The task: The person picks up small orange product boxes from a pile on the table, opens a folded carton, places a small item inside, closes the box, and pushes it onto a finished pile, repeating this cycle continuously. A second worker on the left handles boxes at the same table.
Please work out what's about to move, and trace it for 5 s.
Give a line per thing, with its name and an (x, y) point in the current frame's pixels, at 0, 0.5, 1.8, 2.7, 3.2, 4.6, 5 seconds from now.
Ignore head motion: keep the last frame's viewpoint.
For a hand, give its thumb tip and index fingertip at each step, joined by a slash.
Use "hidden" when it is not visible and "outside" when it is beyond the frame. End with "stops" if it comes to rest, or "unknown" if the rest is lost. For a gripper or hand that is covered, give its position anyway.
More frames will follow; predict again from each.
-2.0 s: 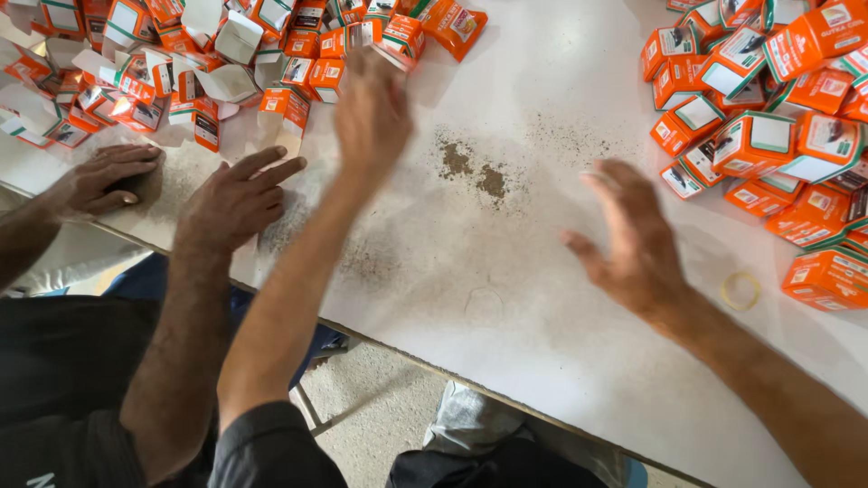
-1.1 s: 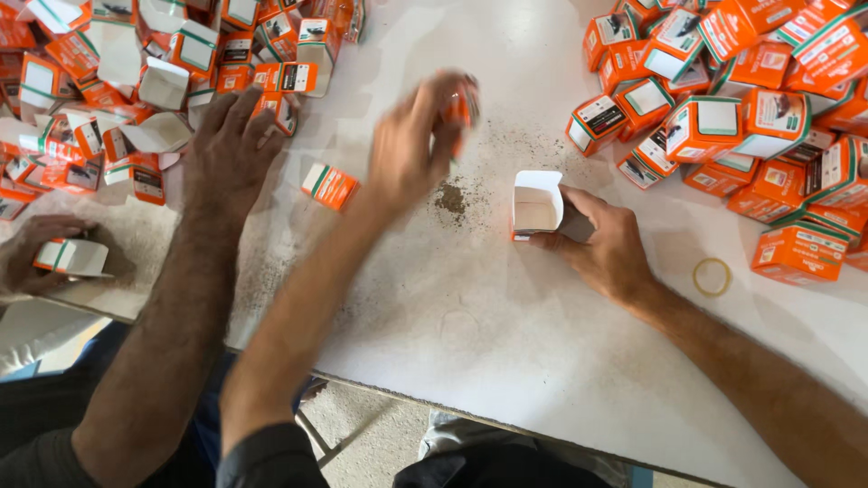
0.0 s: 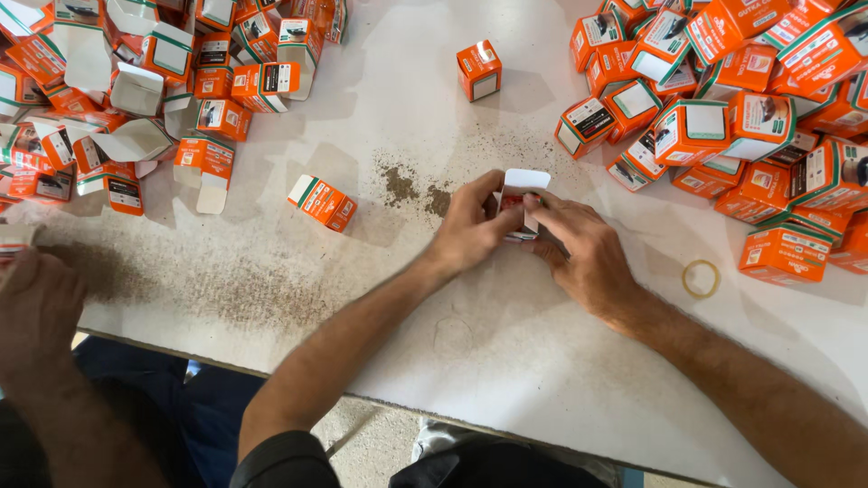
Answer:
small orange carton: (522, 209) (533, 228) (534, 234) (617, 152) hidden hidden hidden
small orange carton: (324, 203) (324, 203) (324, 203) (324, 203) (342, 208) (523, 174) (532, 208)
orange plastic packet: hidden hidden hidden hidden hidden (553, 25) (575, 42)
left hand: (520, 211)/(521, 198) (515, 232)/(537, 209) (530, 248)/(534, 231) (591, 188)/(594, 128) (375, 208)/(338, 165) unknown
right hand: (530, 246)/(530, 198) (531, 249)/(548, 215) (538, 254)/(544, 210) (624, 187)/(613, 134) (561, 218)/(592, 143) (533, 238)/(530, 180) (531, 255)/(540, 195)

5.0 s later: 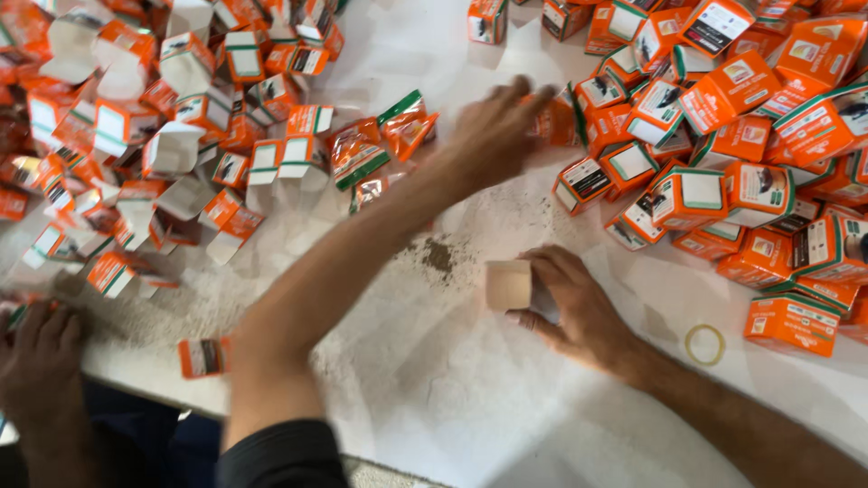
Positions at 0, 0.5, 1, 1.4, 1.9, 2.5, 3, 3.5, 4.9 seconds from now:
small orange carton: (509, 285) (524, 303) (519, 305) (519, 300) (519, 299) (530, 316) (532, 320) (555, 263) (603, 193)
small orange carton: (301, 156) (301, 156) (301, 156) (301, 156) (301, 156) (301, 156) (301, 156) (301, 156) (534, 283)
orange plastic packet: (555, 119) (460, 261) (519, 335) (514, 325) (512, 302) hidden hidden hidden hidden
orange plastic packet: (376, 191) (376, 191) (376, 191) (376, 191) (376, 191) (376, 191) (376, 191) (390, 200) (525, 296)
left hand: (534, 138)/(545, 87) (469, 271)/(461, 244) (520, 340)/(515, 304) (508, 321)/(508, 304) (523, 295)/(520, 274) (520, 308)/(526, 294) (523, 347)/(527, 332) (416, 280)/(409, 248) (509, 343)/(524, 306)
right hand: (513, 318)/(521, 261) (524, 340)/(543, 288) (520, 347)/(531, 297) (519, 351)/(533, 298) (526, 344)/(539, 292) (527, 344)/(542, 319) (527, 342)/(556, 307) (562, 300)/(564, 279) (529, 336)/(532, 286)

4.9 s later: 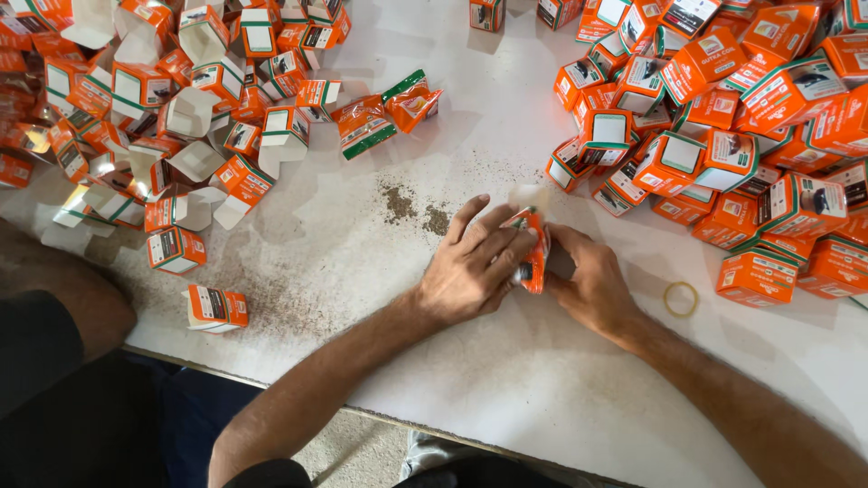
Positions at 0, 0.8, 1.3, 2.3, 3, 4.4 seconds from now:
small orange carton: (532, 258) (529, 236) (519, 245) (531, 265) hidden hidden
small orange carton: hidden hidden (353, 161) (353, 161) (472, 218) (557, 289)
orange plastic packet: (364, 126) (364, 126) (364, 126) (364, 126) (364, 126) (565, 303)
left hand: (518, 274)/(534, 233) (532, 234)/(521, 217) (514, 234)/(516, 237) (517, 275)/(526, 263) (460, 241)/(465, 214) (560, 304)/(555, 283)
right hand: (535, 273)/(538, 226) (528, 269)/(561, 214) (529, 277)/(530, 244) (531, 275)/(539, 255) (519, 277)/(522, 209) (550, 329)/(571, 277)

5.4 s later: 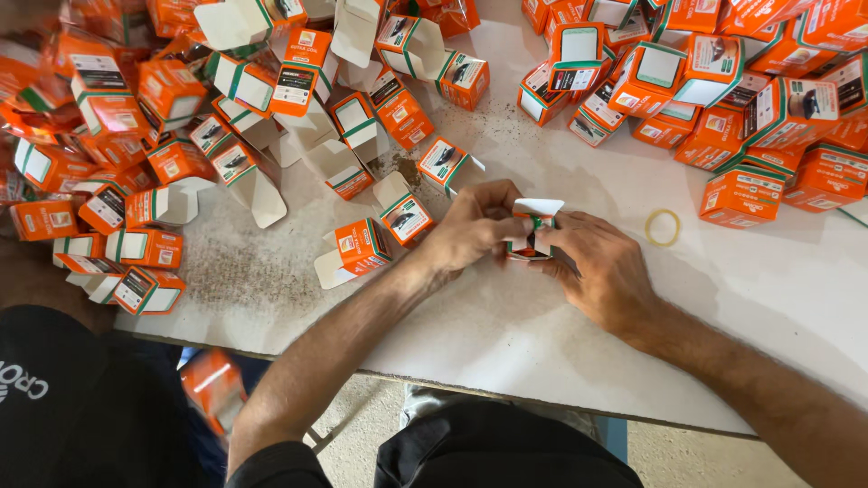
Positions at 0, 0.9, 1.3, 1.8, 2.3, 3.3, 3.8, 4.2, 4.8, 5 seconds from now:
small orange carton: (406, 217) (406, 217) (437, 238) (531, 206) (529, 217) (520, 225) (521, 231) (528, 241) (537, 248) (604, 133)
orange plastic packet: (454, 14) (454, 14) (454, 14) (450, 15) (489, 113) (516, 230) (519, 235) hidden hidden hidden
left hand: (528, 225)/(527, 219) (516, 270)/(521, 248) (444, 240)/(440, 204) (466, 13)/outside (484, 149)/(490, 101) (516, 218)/(511, 207) (521, 231)/(515, 219) (525, 265)/(530, 238) (514, 275)/(511, 260) (472, 198)/(445, 169)
right hand: (535, 266)/(546, 235) (551, 261)/(550, 243) (521, 234)/(562, 147) (534, 236)/(538, 191) (535, 249)/(546, 199) (525, 264)/(542, 208) (528, 265)/(531, 234) (534, 264)/(557, 229) (551, 267)/(548, 255) (597, 175)/(620, 140)

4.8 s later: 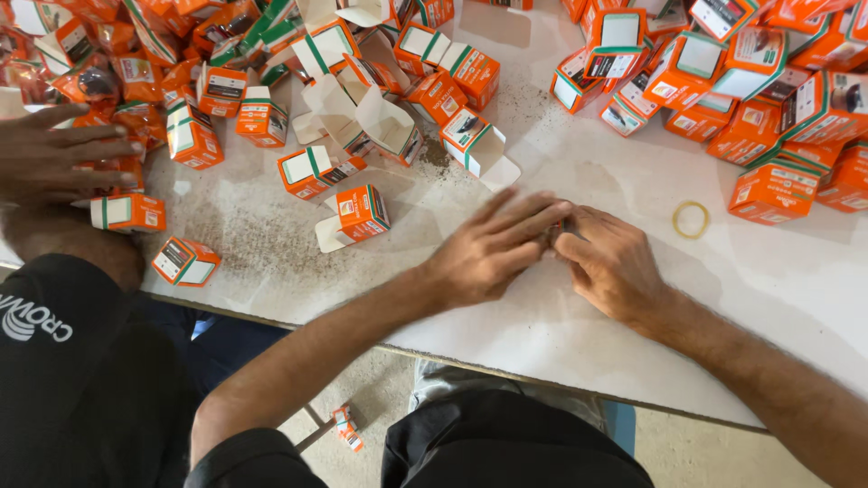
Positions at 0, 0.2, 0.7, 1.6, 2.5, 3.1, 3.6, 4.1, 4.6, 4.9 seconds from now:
small orange carton: (556, 230) (633, 116) hidden hidden hidden hidden hidden hidden hidden hidden
small orange carton: (472, 141) (468, 133) (523, 188) (549, 209) (545, 234) (549, 225) (548, 216) (541, 219) (549, 233) (542, 227)
orange plastic packet: hidden hidden hidden (398, 130) (482, 252) (560, 228) (549, 216) (539, 219) hidden hidden
left hand: (531, 259)/(529, 243) (493, 180)/(469, 150) (372, 104)/(380, 76) (392, 157)/(397, 140) (482, 260)/(488, 240) (544, 247)/(571, 227) (543, 218)/(537, 191) (525, 223)/(532, 210) (536, 244)/(558, 215) (544, 248)/(544, 228)
right hand: (567, 254)/(566, 240) (621, 162)/(647, 126) (516, 220)/(522, 161) (543, 237)/(561, 186) (524, 265)/(545, 205) (536, 256)/(558, 209) (542, 260)/(570, 208) (547, 256)/(549, 223) (550, 258)/(565, 221) (548, 254)/(584, 221)

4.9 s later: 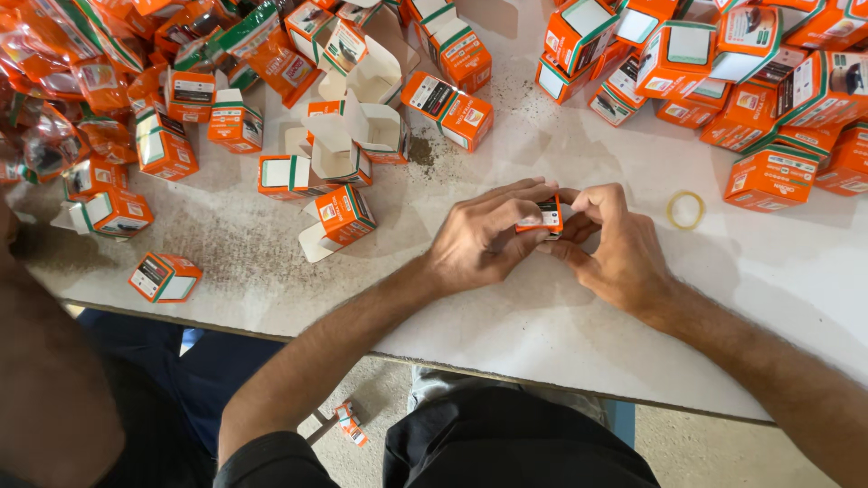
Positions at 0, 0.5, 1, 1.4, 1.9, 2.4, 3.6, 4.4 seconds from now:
small orange carton: (345, 216) (345, 216) (447, 236) (484, 200) (510, 228) (501, 212) (491, 212) (497, 223)
orange plastic packet: (278, 58) (278, 58) (278, 58) (273, 52) (465, 240) (501, 227) (486, 216) hidden
left hand: (543, 241)/(541, 220) (497, 259)/(507, 224) (418, 242)/(431, 218) (274, 82)/(292, 39) (449, 247)/(458, 223) (513, 257)/(510, 233) (484, 231)/(467, 176) (498, 250)/(497, 223)
right hand: (548, 246)/(585, 209) (571, 234)/(570, 225) (448, 262)/(448, 190) (483, 231)/(491, 179) (508, 259)/(510, 206) (505, 262)/(510, 210) (527, 262)/(500, 205) (506, 244)/(525, 211)

